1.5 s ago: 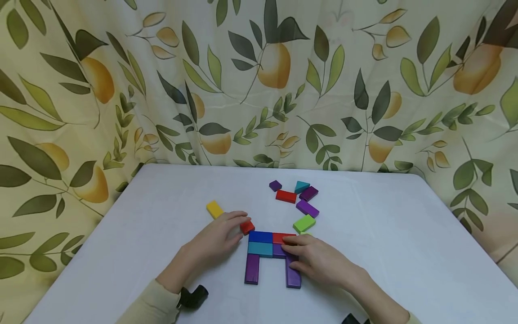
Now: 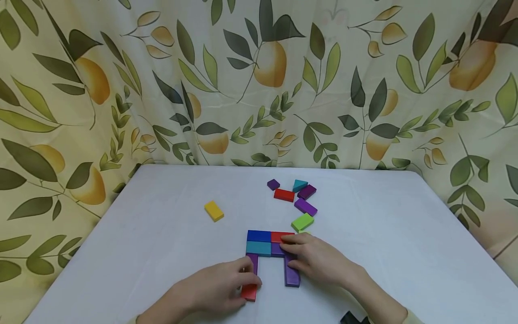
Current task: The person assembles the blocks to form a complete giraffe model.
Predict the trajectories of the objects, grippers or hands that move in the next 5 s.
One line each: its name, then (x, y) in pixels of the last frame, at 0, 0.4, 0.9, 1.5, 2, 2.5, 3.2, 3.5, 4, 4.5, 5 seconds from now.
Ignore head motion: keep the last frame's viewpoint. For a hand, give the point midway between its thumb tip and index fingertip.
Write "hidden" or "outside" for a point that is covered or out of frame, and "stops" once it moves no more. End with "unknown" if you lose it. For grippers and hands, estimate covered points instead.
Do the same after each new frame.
left hand: (265, 296) (266, 294) (265, 295) (267, 284) (268, 258) (267, 258) unknown
right hand: (293, 255) (293, 254) (293, 256) (293, 255) (293, 255) (289, 223) (286, 188) (292, 197) (305, 224) (311, 242) (312, 243)

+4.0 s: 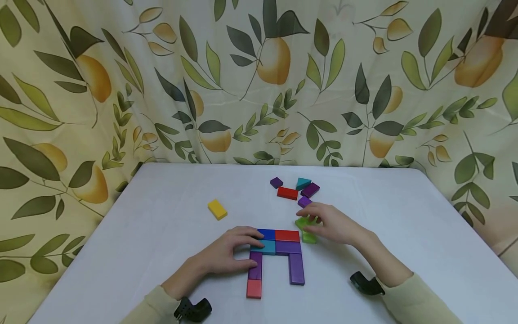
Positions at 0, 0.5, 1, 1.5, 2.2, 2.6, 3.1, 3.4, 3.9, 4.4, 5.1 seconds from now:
green square block: (308, 238) (310, 239) (311, 240) (303, 268) (298, 292) stops
green rectangular block: (304, 222) (304, 222) (304, 222) (304, 222) (304, 222) (304, 222) (304, 222) (304, 222) (304, 222) (305, 221) (310, 234)
right hand: (309, 223) (315, 241) (317, 241) (306, 269) (299, 297) (299, 299) (299, 298) (298, 287) (310, 229) (310, 225) (315, 238)

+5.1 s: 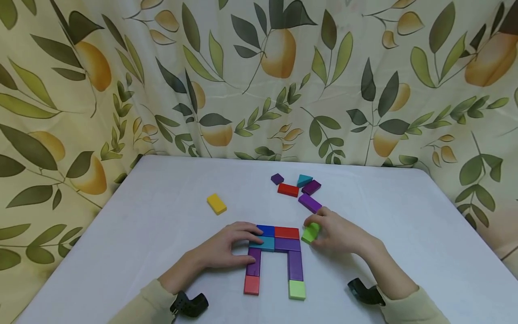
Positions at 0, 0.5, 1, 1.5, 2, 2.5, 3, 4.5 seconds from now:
bright purple rectangular block: (310, 202) (310, 202) (310, 202) (307, 205) (306, 206) (314, 214) (315, 215) (310, 215)
right hand: (316, 237) (313, 239) (321, 212) (319, 206) (313, 206) (320, 214) (319, 217) (314, 216)

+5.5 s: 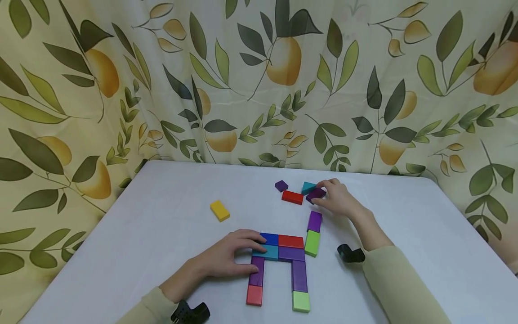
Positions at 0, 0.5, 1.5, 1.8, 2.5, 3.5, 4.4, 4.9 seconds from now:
red rectangular block: (292, 197) (292, 197) (292, 197) (292, 197) (292, 198) (289, 203) (321, 186) (320, 189)
right hand: (323, 195) (324, 199) (323, 200) (325, 194) (309, 193) (297, 204) (326, 185) (326, 188)

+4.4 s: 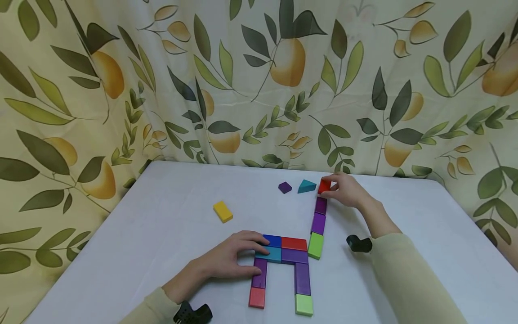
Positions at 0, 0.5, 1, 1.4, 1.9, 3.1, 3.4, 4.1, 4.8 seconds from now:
small purple square block: (285, 187) (285, 187) (285, 187) (285, 187) (285, 187) (280, 192) (295, 174) (322, 177) (323, 179)
right hand: (330, 186) (329, 189) (329, 189) (330, 186) (309, 178) (289, 190) (305, 175) (332, 177) (333, 180)

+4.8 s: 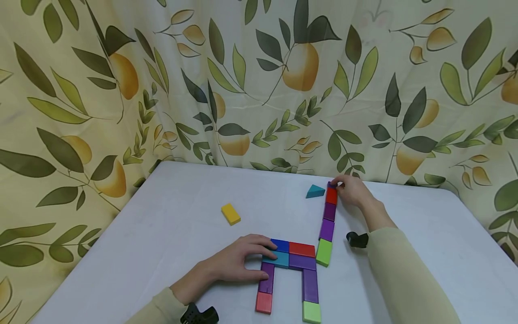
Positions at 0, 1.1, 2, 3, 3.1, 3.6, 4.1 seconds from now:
teal triangular block: (315, 191) (314, 187) (348, 189) stops
right hand: (343, 186) (323, 185) (358, 187) (356, 183) (354, 185) (338, 217) (312, 257)

